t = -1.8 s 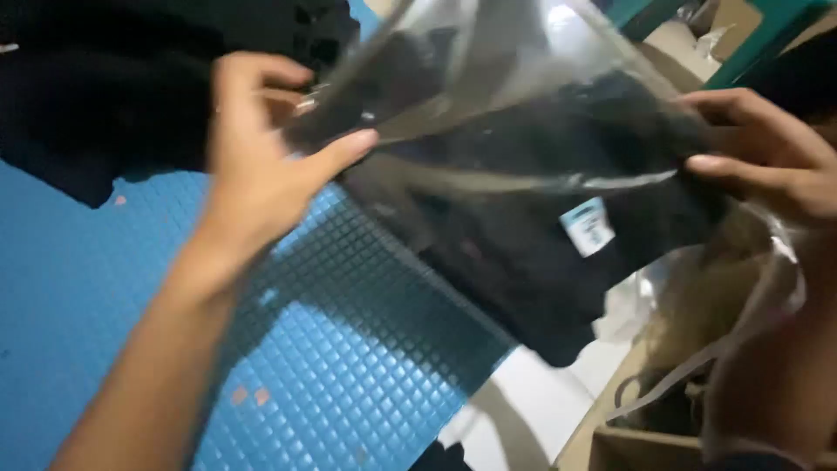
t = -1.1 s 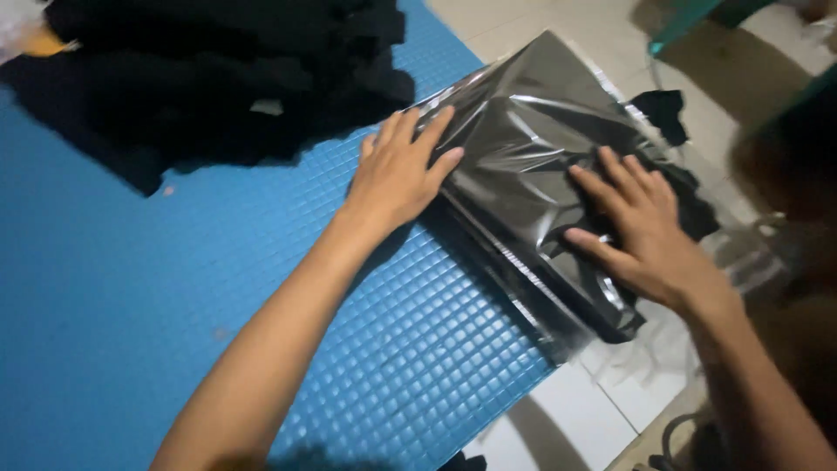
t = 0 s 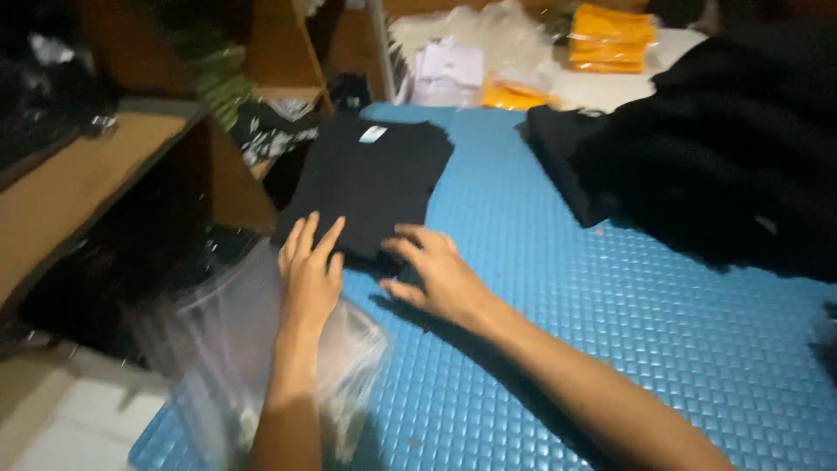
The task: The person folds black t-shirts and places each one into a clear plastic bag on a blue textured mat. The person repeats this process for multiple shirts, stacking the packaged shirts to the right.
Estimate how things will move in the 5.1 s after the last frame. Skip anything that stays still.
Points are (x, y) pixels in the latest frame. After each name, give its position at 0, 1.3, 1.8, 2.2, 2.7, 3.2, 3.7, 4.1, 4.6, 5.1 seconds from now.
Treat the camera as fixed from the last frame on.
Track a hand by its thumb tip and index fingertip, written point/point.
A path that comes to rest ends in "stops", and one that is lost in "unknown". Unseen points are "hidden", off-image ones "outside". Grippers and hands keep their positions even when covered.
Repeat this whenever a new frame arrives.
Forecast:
folded black t-shirt with white label: (366, 183) (592, 366) (561, 341) (581, 346) (568, 357) (583, 360) (581, 364) (593, 349) (637, 365) (649, 369)
clear plastic bag: (255, 353) (255, 353) (255, 353) (255, 353) (255, 353) (255, 353) (255, 353) (255, 353) (255, 353) (267, 325)
left hand: (335, 257)/(342, 220) (457, 383)/(534, 382) (545, 383)/(530, 307) (553, 348)/(528, 298) (517, 314)/(513, 293) (513, 330)/(501, 307) (545, 377)/(541, 308) (560, 381)/(561, 326) (499, 364)/(501, 315) (245, 390)/(223, 365)
right hand: (389, 284)/(384, 246) (647, 455)/(616, 447) (640, 366)/(645, 329) (660, 347)/(659, 311) (663, 357)/(671, 324) (685, 351)/(700, 324) (671, 367)/(677, 324) (642, 401)/(618, 336) (618, 396)/(594, 347) (270, 354)/(285, 316)

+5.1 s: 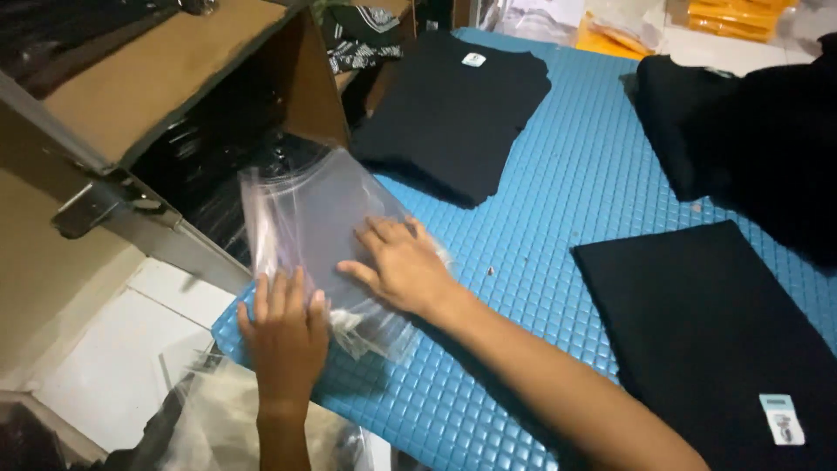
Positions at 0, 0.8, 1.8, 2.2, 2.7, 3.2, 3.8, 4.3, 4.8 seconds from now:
clear plastic bag: (333, 242) (509, 203) (591, 320) (687, 403) (701, 420) (695, 407) (680, 398) (648, 199) (623, 212)
left hand: (317, 296)/(298, 270) (318, 300)/(310, 274) (618, 327)/(616, 298) (593, 267)/(600, 247) (594, 286)/(598, 271) (598, 318)/(604, 281) (602, 291)/(602, 272) (506, 191)/(498, 186) (629, 363)/(600, 354)
right hand: (347, 267)/(360, 235) (613, 174)/(595, 172) (702, 323)/(703, 281) (737, 313)/(762, 310) (736, 316)/(748, 285) (745, 306)/(747, 297) (723, 349)/(730, 341) outside (716, 333)/(735, 290)

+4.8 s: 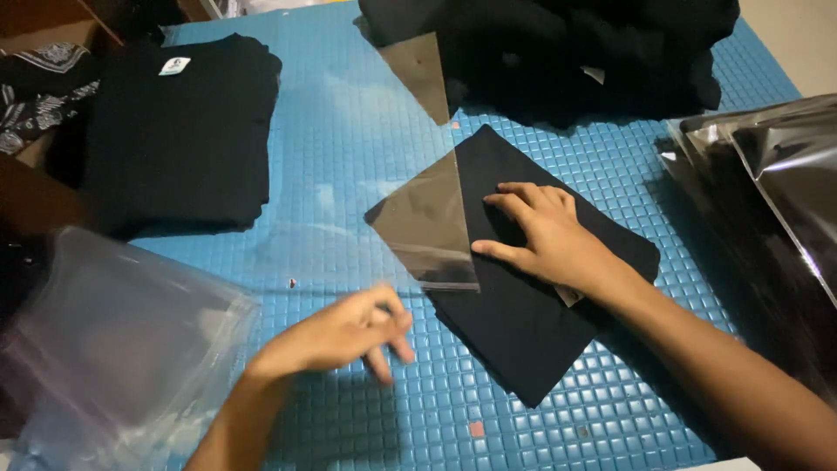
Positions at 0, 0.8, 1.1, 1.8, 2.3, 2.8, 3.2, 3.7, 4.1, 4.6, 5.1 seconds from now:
folded black t-shirt with white label: (510, 264) (510, 264) (505, 264) (542, 212) (537, 260) (536, 273) (546, 274) (578, 230) (596, 200) (589, 221) (602, 207)
clear plastic bag: (360, 177) (378, 198) (364, 185) (345, 200) (339, 199) (340, 205) (334, 214) (323, 213) (284, 175) (468, 188) (468, 188)
left hand: (409, 322)/(396, 321) (355, 273)/(364, 248) (334, 238)/(338, 222) (313, 236)/(317, 230) (310, 230)/(309, 228) (310, 231)/(309, 230) (304, 231)/(306, 226) (246, 209)/(249, 207) (295, 230)/(303, 219) (393, 339)/(388, 297) (402, 272)/(403, 270)
right hand: (478, 250)/(486, 199) (538, 207)/(568, 176) (521, 237)/(563, 202) (592, 207)/(576, 181) (581, 253)/(533, 214) (517, 338)/(505, 262) (521, 287)/(504, 237) (606, 234)/(587, 195) (608, 222)/(614, 177) (597, 231)/(592, 186) (612, 222)/(615, 185)

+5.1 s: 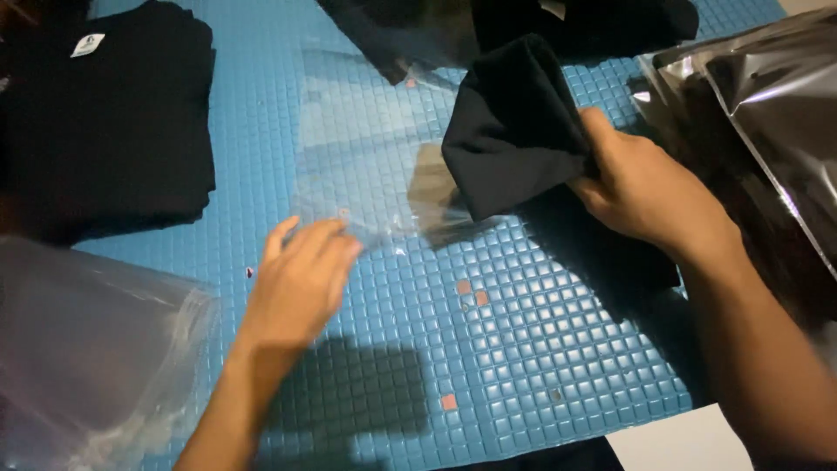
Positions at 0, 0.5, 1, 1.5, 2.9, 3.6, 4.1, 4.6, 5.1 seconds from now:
folded black t-shirt with white label: (556, 164) (556, 163) (554, 165) (609, 169) (503, 212) (473, 240) (500, 213) stops
clear plastic bag: (386, 144) (351, 148) (347, 156) (322, 124) (270, 149) (253, 159) (226, 145) (255, 198) (330, 174)
left hand: (351, 253)/(354, 250) (330, 235)/(333, 243) (353, 294)/(318, 252) (351, 210)/(305, 171) (288, 218)/(291, 165) (277, 201)/(268, 159) (245, 192)/(244, 180) (306, 239)/(278, 231) (347, 266)/(334, 272)
right hand: (571, 178)/(573, 136) (569, 181)/(578, 144) (567, 185)/(569, 139) (631, 186)/(611, 114) (502, 210)/(492, 183) (450, 260)/(457, 249) (303, 194)/(272, 140) (236, 159)/(262, 132) (298, 85)/(310, 61)

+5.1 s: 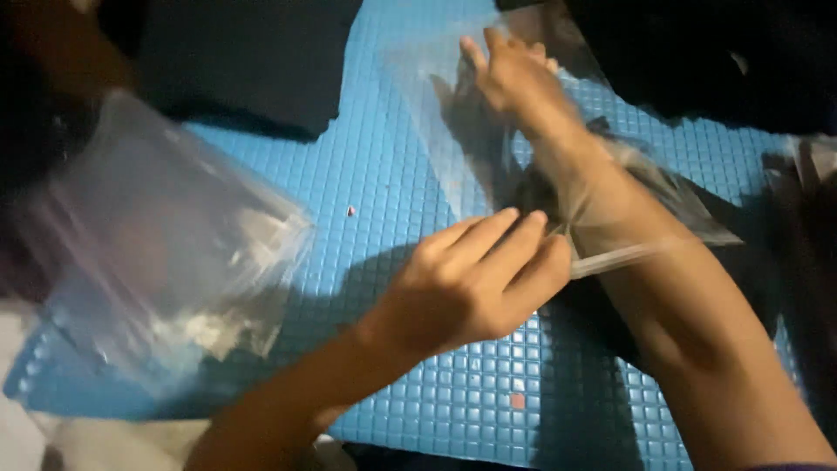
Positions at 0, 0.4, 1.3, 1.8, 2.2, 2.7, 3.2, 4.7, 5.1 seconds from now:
folded black t-shirt with white label: (647, 235) (647, 235) (647, 235) (647, 235) (647, 235) (647, 235) (647, 235) (632, 267) (628, 252)
clear plastic bag: (530, 150) (523, 132) (489, 107) (514, 109) (493, 88) (490, 64) (516, 80) (502, 76) (517, 81)
left hand: (571, 247)/(562, 249) (513, 212)/(526, 200) (456, 152)/(454, 159) (457, 182)/(451, 172) (393, 135)/(405, 146) (456, 157)/(463, 166) (470, 156)/(470, 155) (470, 158)/(456, 152) (469, 153)/(459, 147)
right hand: (468, 52)/(482, 33) (455, 54)/(477, 23) (422, 105)/(439, 65) (454, 81)/(521, 7) (456, 138)/(441, 80) (461, 129)/(472, 79) (449, 115)/(476, 51) (626, 275)/(634, 216) (718, 182)/(724, 150)

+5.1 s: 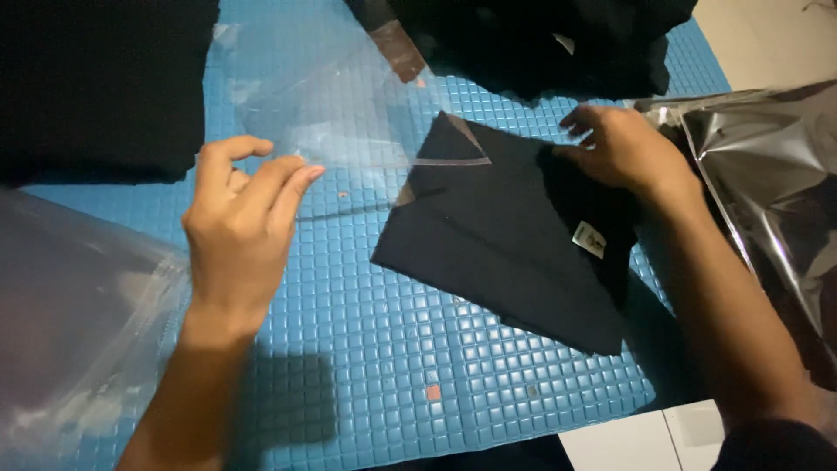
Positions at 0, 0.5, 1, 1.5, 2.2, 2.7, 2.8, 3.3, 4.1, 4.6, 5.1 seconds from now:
folded black t-shirt with white label: (510, 229) (513, 238) (514, 270) (536, 271) (532, 269) (520, 265) (501, 286) (474, 208) (419, 207) (395, 182) (372, 157)
clear plastic bag: (340, 92) (346, 100) (338, 95) (339, 110) (334, 106) (338, 90) (346, 90) (349, 111) (355, 117) (359, 111) (345, 112)
left hand: (314, 167)/(299, 163) (312, 163)/(300, 168) (301, 158)/(291, 166) (301, 159)/(289, 164) (305, 165)/(292, 169) (342, 168)/(331, 175) (352, 165)/(340, 168) (361, 191)/(367, 179) (385, 229)/(399, 209) (331, 230)/(378, 169) (322, 221)/(347, 156)
right hand: (564, 153)/(564, 125) (516, 199)/(523, 140) (539, 239)/(518, 180) (531, 271)/(511, 229) (528, 285)/(493, 249) (528, 279)/(500, 237) (519, 297)/(493, 262) (470, 227)/(466, 174) (397, 192)/(391, 114) (377, 154)/(393, 112) (333, 82)/(368, 53)

